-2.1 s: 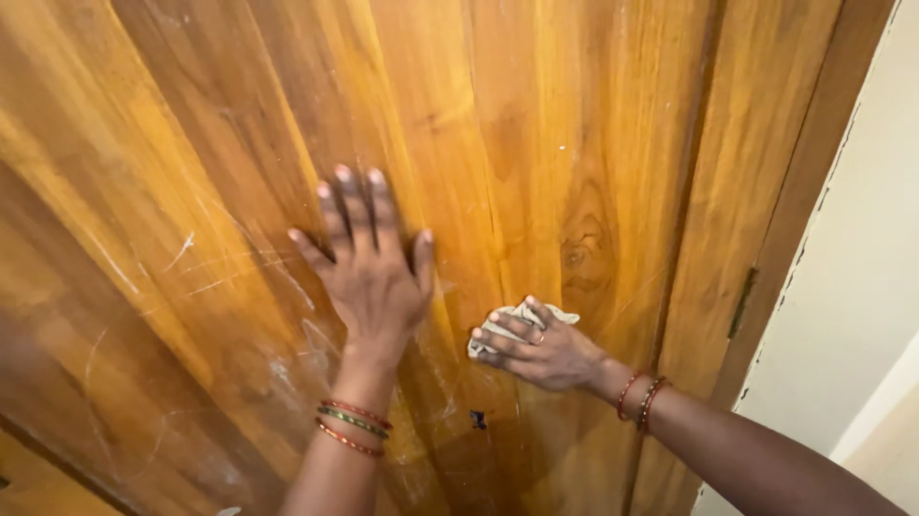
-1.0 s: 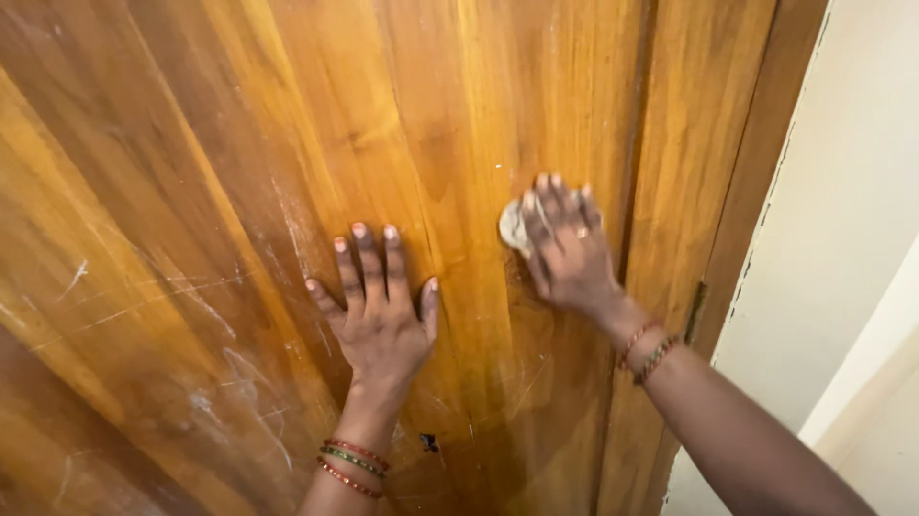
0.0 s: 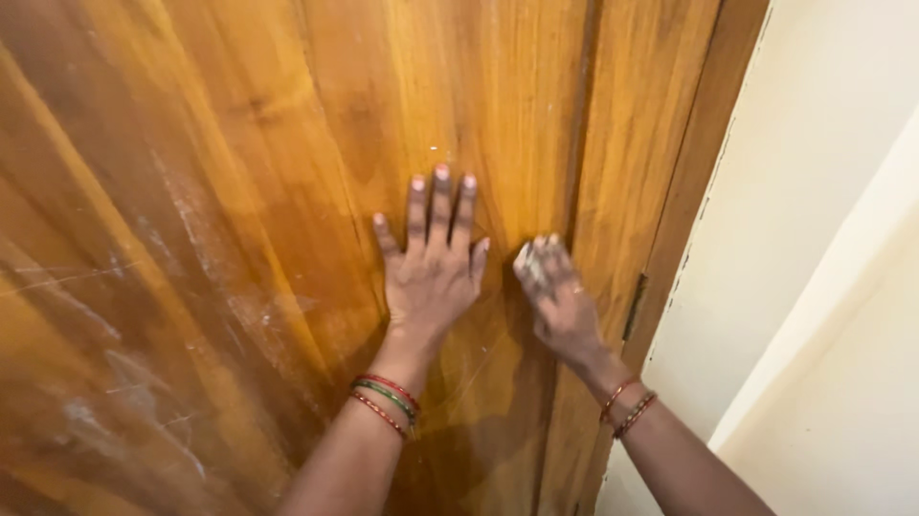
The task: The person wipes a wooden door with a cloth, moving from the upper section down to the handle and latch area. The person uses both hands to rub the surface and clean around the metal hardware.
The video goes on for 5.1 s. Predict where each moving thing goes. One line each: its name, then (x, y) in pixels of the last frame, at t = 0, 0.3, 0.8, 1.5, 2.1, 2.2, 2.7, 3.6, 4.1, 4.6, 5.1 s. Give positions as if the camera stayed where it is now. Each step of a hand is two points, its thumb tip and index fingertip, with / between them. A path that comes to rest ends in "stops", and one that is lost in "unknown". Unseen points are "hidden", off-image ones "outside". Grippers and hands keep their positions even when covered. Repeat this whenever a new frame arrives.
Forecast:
off-white cleaning cloth: (534, 259) (604, 96) (596, 281) (616, 280) (630, 278) (631, 296) (622, 326) (585, 344) (576, 365) (565, 291) (523, 417)
left hand: (481, 238)/(464, 178) (498, 259)/(489, 206) (533, 274)/(535, 224) (527, 278)/(551, 234) (520, 274)/(543, 237) (520, 273)/(544, 236) (524, 274)/(543, 236) (528, 271)/(541, 246) (518, 271)/(535, 245) (529, 297)/(536, 258) (488, 397)/(500, 354)
right hand: (548, 287)/(518, 256) (594, 136)/(601, 86) (579, 295)/(599, 259) (665, 183)/(690, 152) (626, 297)/(621, 273) (625, 317)/(619, 292) (628, 342)/(639, 313) (569, 356)/(601, 328) (558, 389)/(586, 345) (551, 333)/(557, 284) (537, 431)/(520, 395)

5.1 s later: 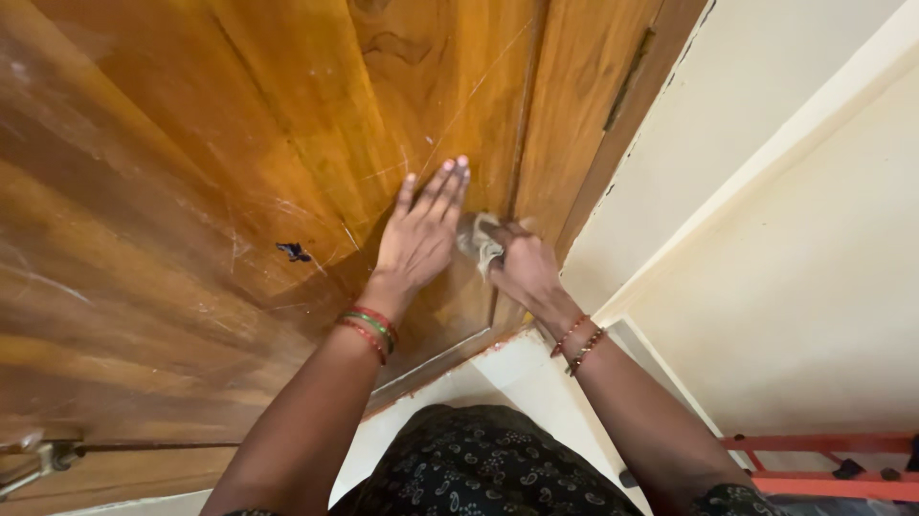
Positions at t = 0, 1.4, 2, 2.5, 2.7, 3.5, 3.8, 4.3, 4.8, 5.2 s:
off-white cleaning cloth: (485, 241) (386, 152) (358, 241) (183, 121) (119, 73) (49, 214) (70, 270) (118, 364) (41, 407) (32, 472)
left hand: (446, 218)/(461, 167) (360, 215)/(346, 175) (195, 208)/(88, 180) (241, 269)/(187, 235) (213, 277)/(157, 241) (126, 340)/(43, 312) outside (69, 430)/outside (104, 482)/(20, 480) outside/(39, 514)
right hand: (500, 256)/(484, 217) (410, 171)/(369, 166) (382, 256)/(328, 254) (226, 141)/(146, 146) (174, 142)/(75, 94) (103, 234)/(10, 253) (117, 311)/(60, 299) (162, 365)/(78, 403) (84, 420)/outside (75, 495)/outside

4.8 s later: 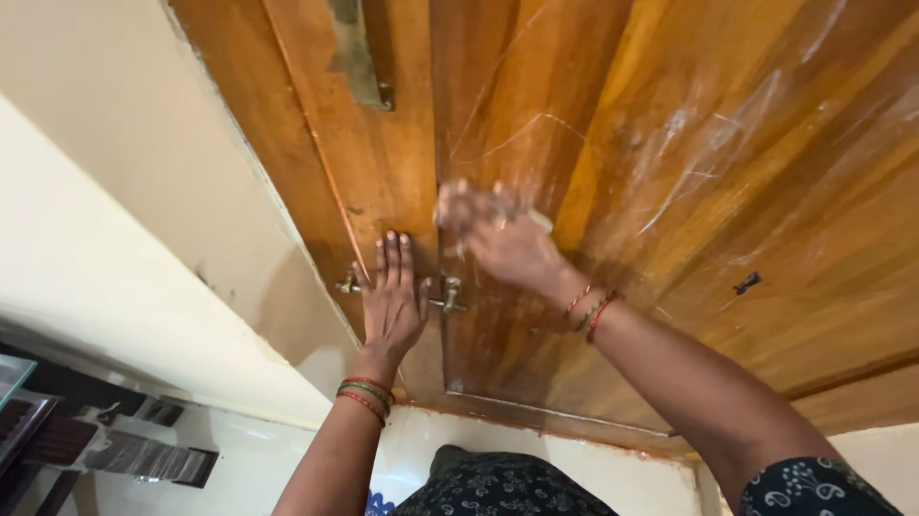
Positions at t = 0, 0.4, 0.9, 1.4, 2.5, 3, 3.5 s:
off-white cleaning cloth: (477, 212) (447, 244) (415, 267) (380, 234) (438, 291) (444, 296) (455, 240)
left hand: (426, 280)/(401, 238) (399, 305)/(376, 263) (386, 331)/(366, 286) (375, 336)/(351, 293) (388, 286)/(393, 253) (398, 277)/(396, 258) (385, 311)/(378, 297)
right hand: (479, 238)/(450, 210) (442, 276)/(411, 252) (416, 297)/(376, 274) (353, 264)/(318, 239) (448, 319)/(423, 292) (459, 334)/(430, 290) (481, 281)/(442, 249)

